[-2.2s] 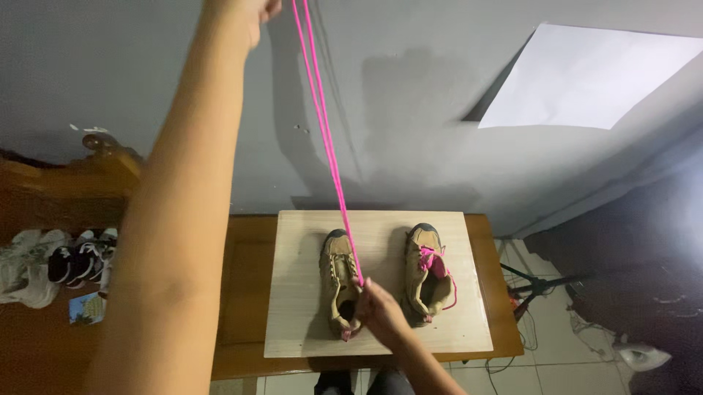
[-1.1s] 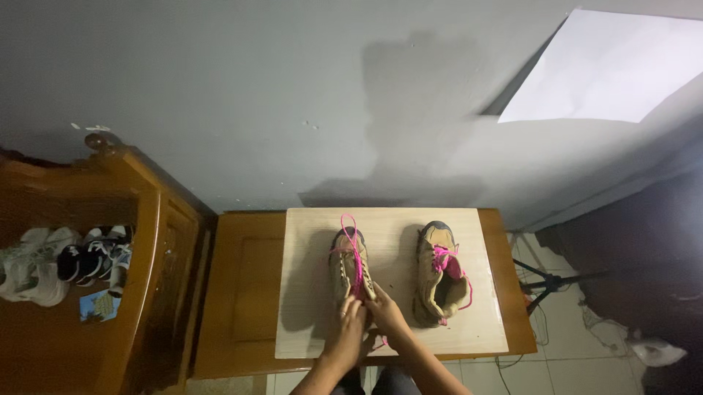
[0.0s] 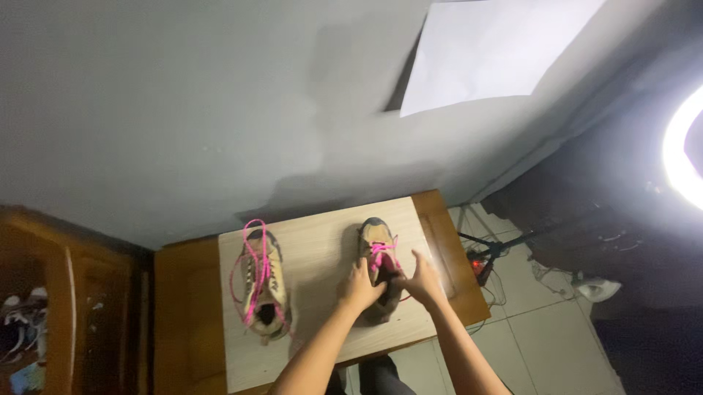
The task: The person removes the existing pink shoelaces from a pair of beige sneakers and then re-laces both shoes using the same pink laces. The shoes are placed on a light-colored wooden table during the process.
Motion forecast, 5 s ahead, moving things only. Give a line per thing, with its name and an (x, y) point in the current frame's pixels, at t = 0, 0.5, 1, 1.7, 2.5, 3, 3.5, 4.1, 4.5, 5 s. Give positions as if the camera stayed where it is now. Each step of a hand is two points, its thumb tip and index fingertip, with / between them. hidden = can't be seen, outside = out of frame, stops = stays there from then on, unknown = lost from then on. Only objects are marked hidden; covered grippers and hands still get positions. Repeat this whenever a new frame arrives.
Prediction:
beige sneaker: (380, 269) (383, 259) (382, 264) (377, 267) (371, 268) (374, 273) (374, 272) (372, 276) (370, 272) (366, 277)
pink shoelace: (381, 253) (381, 253) (387, 249) (385, 251) (375, 254) (377, 257) (368, 259) (370, 262) (369, 262) (364, 274)
left hand: (381, 284)/(364, 263) (366, 271)/(361, 266) (378, 272)/(366, 247) (365, 278)/(369, 270) (358, 285)/(346, 273) (360, 271)/(353, 273) (342, 249)/(323, 243) (359, 283)/(352, 271) (358, 288)/(352, 281) (359, 288)/(350, 279)
right hand: (396, 280)/(414, 250) (391, 281)/(390, 261) (391, 292)/(393, 272) (441, 240)/(438, 251) (378, 291)/(367, 283) (378, 269)/(375, 259) (371, 267)/(371, 262) (367, 260)/(360, 252) (384, 229)/(382, 229) (358, 273)/(352, 268)

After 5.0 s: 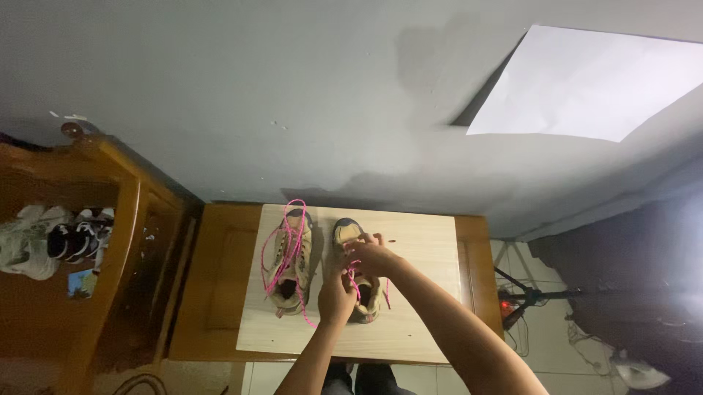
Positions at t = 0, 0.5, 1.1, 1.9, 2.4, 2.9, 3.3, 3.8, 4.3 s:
beige sneaker: (357, 271) (358, 272) (359, 269) (369, 267) stops
pink shoelace: (354, 267) (362, 255) (377, 253) (383, 252) (372, 251) (385, 256) (382, 255) (369, 250) (367, 248)
left hand: (352, 282)/(344, 272) (352, 284)/(342, 276) (380, 250)/(373, 250) (383, 253)/(382, 251) (354, 212)/(347, 209) (383, 265)/(378, 259) (378, 260)/(371, 263) (348, 221)/(339, 213) (365, 282)/(342, 258)
right hand: (352, 267)/(347, 262) (408, 205)/(409, 204) (374, 277)/(383, 274) (375, 282)/(388, 284) (377, 281)/(389, 283) (388, 274)/(387, 276) (382, 271)/(384, 273) (376, 283)/(386, 275) (368, 265)/(369, 257)

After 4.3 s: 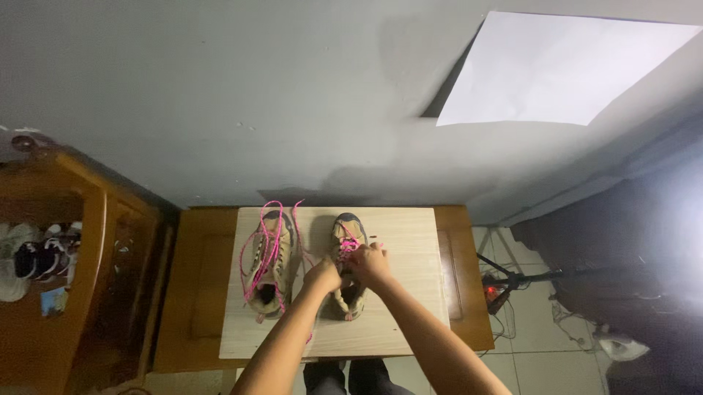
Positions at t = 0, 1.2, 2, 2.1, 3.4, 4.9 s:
pink shoelace: (348, 248) (356, 246) (358, 248) (358, 247) (372, 252) (370, 249)
left hand: (348, 282)/(325, 259) (344, 288)/(329, 270) (346, 288)/(330, 275) (347, 288)/(329, 271) (359, 253)/(362, 251) (363, 262)/(369, 256)
right hand: (350, 265)/(350, 257) (393, 211)/(394, 214) (396, 209)/(394, 209) (372, 226)/(368, 221) (355, 280)/(368, 280) (366, 287)/(367, 293)

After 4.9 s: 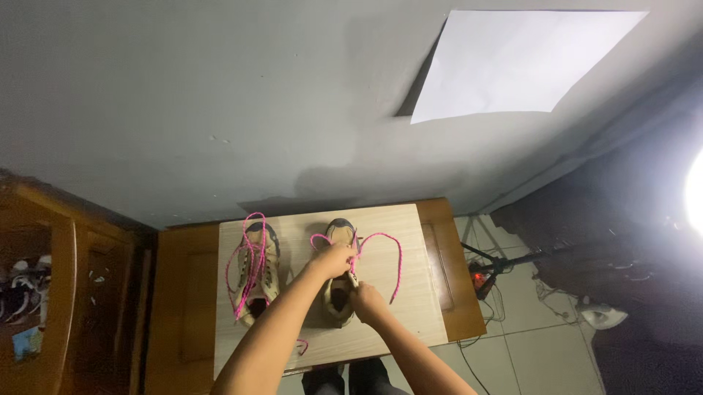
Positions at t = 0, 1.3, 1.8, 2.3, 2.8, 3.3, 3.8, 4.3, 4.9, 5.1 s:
pink shoelace: (355, 252) (350, 256) (339, 261) (353, 256) (360, 252) (342, 258) (335, 257) (341, 265) (333, 259) (303, 246)
left hand: (349, 266)/(355, 259) (340, 262)/(339, 260) (309, 247)/(308, 244) (342, 263)/(343, 263) (340, 264)/(346, 257) (331, 252)/(337, 246) (314, 232)/(315, 230) (345, 271)/(345, 268) (318, 237)/(324, 227) (348, 267)/(351, 265)
right hand: (355, 291)/(356, 297) (353, 294)/(358, 290) (347, 294)/(365, 279) (350, 286)/(356, 276) (352, 285)/(356, 275) stops

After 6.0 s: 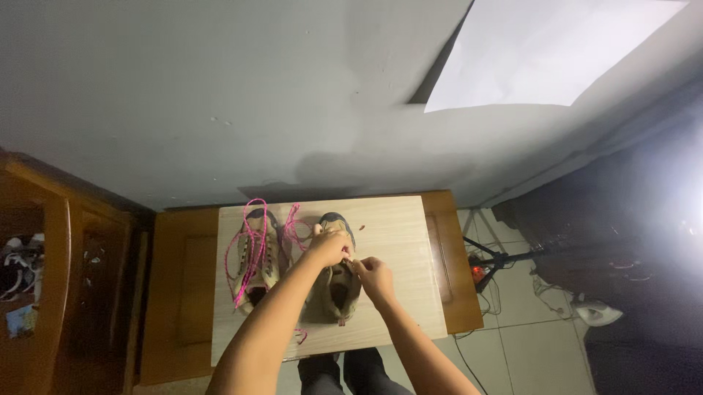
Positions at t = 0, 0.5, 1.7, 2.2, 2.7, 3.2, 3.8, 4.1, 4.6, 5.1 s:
pink shoelace: (299, 233) (298, 231) (334, 244) (321, 244) (320, 245) (323, 248) (334, 252) (334, 249) (340, 246) (332, 245)
left hand: (347, 257)/(347, 256) (344, 249)/(343, 247) (328, 253)/(317, 249) (336, 275)/(320, 253) (338, 279)/(328, 254) (340, 278)/(337, 259) (343, 280)/(329, 253) (342, 279)/(328, 260) (345, 278)/(330, 264) (346, 278)/(328, 249)
right hand: (352, 263)/(360, 266) (351, 259)/(352, 263) (345, 255)/(344, 248) (334, 257)/(330, 254) (336, 253)/(335, 249) (333, 257)/(326, 251) (340, 252)/(332, 243) (344, 233)/(344, 229) (356, 229)/(354, 214) (331, 252)/(334, 249)

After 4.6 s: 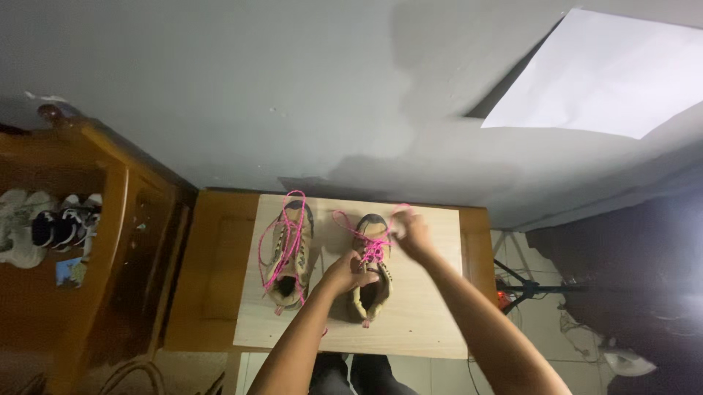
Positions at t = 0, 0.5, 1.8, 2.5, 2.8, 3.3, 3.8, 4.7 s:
left hand: (375, 280)/(360, 264) (377, 280)/(361, 248) (306, 216)/(308, 224) (355, 251)/(359, 247) (356, 254)/(359, 252) (360, 254)/(364, 243) (358, 255)/(362, 248) (363, 254)/(361, 248)
right hand: (391, 233)/(391, 218) (363, 252)/(365, 249) (439, 224)/(437, 231) (369, 258)/(370, 253) (371, 256)/(373, 255) stops

